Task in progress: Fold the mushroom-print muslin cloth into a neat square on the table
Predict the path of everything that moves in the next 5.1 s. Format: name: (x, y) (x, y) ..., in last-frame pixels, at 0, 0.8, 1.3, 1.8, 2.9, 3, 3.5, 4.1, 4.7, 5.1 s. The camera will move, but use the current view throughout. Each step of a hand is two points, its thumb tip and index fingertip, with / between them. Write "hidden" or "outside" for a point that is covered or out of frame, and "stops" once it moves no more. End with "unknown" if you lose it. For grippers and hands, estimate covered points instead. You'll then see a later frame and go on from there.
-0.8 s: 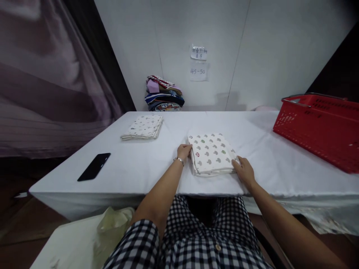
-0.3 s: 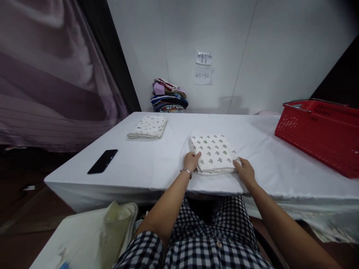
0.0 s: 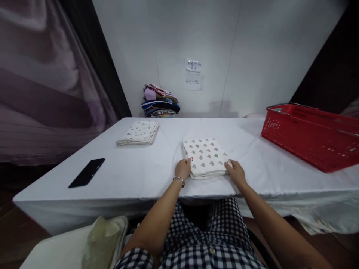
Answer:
mushroom-print muslin cloth: (206, 156) (206, 156) (207, 156) (207, 156) (207, 156) (209, 156) (211, 154) (211, 153) (214, 149) (215, 150)
left hand: (189, 159)/(190, 166) (189, 158)/(189, 164) (188, 159)/(187, 162) (188, 161)/(187, 166) (197, 168)/(193, 171) (201, 171)/(198, 174) (183, 153)/(182, 148) (183, 148)/(187, 144) (201, 157)/(203, 151) (205, 164)/(206, 156)
right hand: (226, 163)/(226, 160) (223, 153)/(221, 155) (224, 154)/(223, 155) (221, 156)/(220, 154) (223, 155)/(224, 149) (225, 152)/(226, 146) (197, 175)/(197, 161) (202, 175)/(197, 163) (224, 174)/(217, 161) (224, 174)/(219, 163)

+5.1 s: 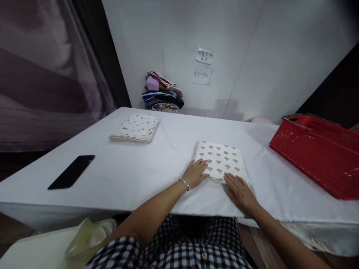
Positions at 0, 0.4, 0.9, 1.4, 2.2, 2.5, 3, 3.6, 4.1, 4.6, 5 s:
mushroom-print muslin cloth: (220, 161) (221, 162) (220, 167) (221, 165) (217, 164) (204, 152) stops
left hand: (208, 176)/(209, 166) (205, 169)/(205, 164) (224, 191)/(223, 184) (197, 156)/(196, 154) (195, 155)/(193, 155) (187, 156)/(184, 155) (188, 155)/(185, 156) (190, 147)/(186, 150) (190, 144)/(187, 146) unknown
right hand: (228, 190)/(224, 177) (236, 190)/(231, 178) (243, 167)/(237, 157) (213, 182)/(214, 170) (229, 171)/(236, 160) (218, 153)/(218, 143) (209, 158)/(210, 152) unknown

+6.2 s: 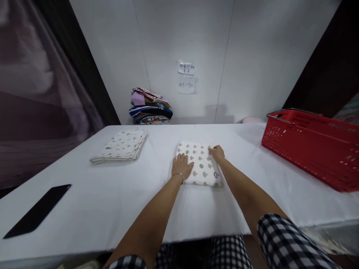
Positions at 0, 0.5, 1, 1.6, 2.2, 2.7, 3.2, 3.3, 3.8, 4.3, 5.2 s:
mushroom-print muslin cloth: (198, 162) (198, 162) (199, 162) (195, 162) (183, 164) stops
left hand: (192, 162)/(188, 156) (192, 162)/(187, 156) (192, 162)/(187, 156) (202, 176)/(200, 167) (161, 178)/(170, 174) (176, 186)/(181, 177) (175, 186)/(180, 177) (175, 187)/(180, 177) (168, 184)/(175, 175) (176, 180)/(179, 177) (173, 184)/(178, 177)
right hand: (209, 148)/(213, 149) (212, 148)/(213, 151) (212, 151)/(214, 148) (218, 169)/(219, 165) (212, 177)/(212, 171) (210, 166)/(210, 166) (211, 167)/(213, 169) (210, 168)/(212, 169) (207, 170)/(210, 173) (200, 177)/(197, 175) (209, 181)/(199, 174)

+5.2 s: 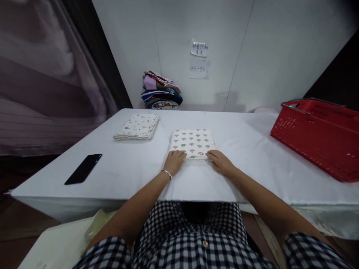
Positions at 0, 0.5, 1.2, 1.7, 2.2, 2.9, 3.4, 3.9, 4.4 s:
left hand: (182, 160)/(188, 156) (179, 157)/(185, 154) (191, 171)/(197, 162) (175, 163)/(184, 160) (191, 163)/(192, 161) (193, 161)/(193, 160) (192, 160)/(192, 161) (194, 163)/(193, 161) (192, 160)/(191, 161)
right hand: (214, 161)/(206, 154) (211, 158)/(204, 154) (209, 145)/(207, 139) (215, 155)/(216, 152) (214, 162)/(211, 159) (211, 161)/(207, 158) stops

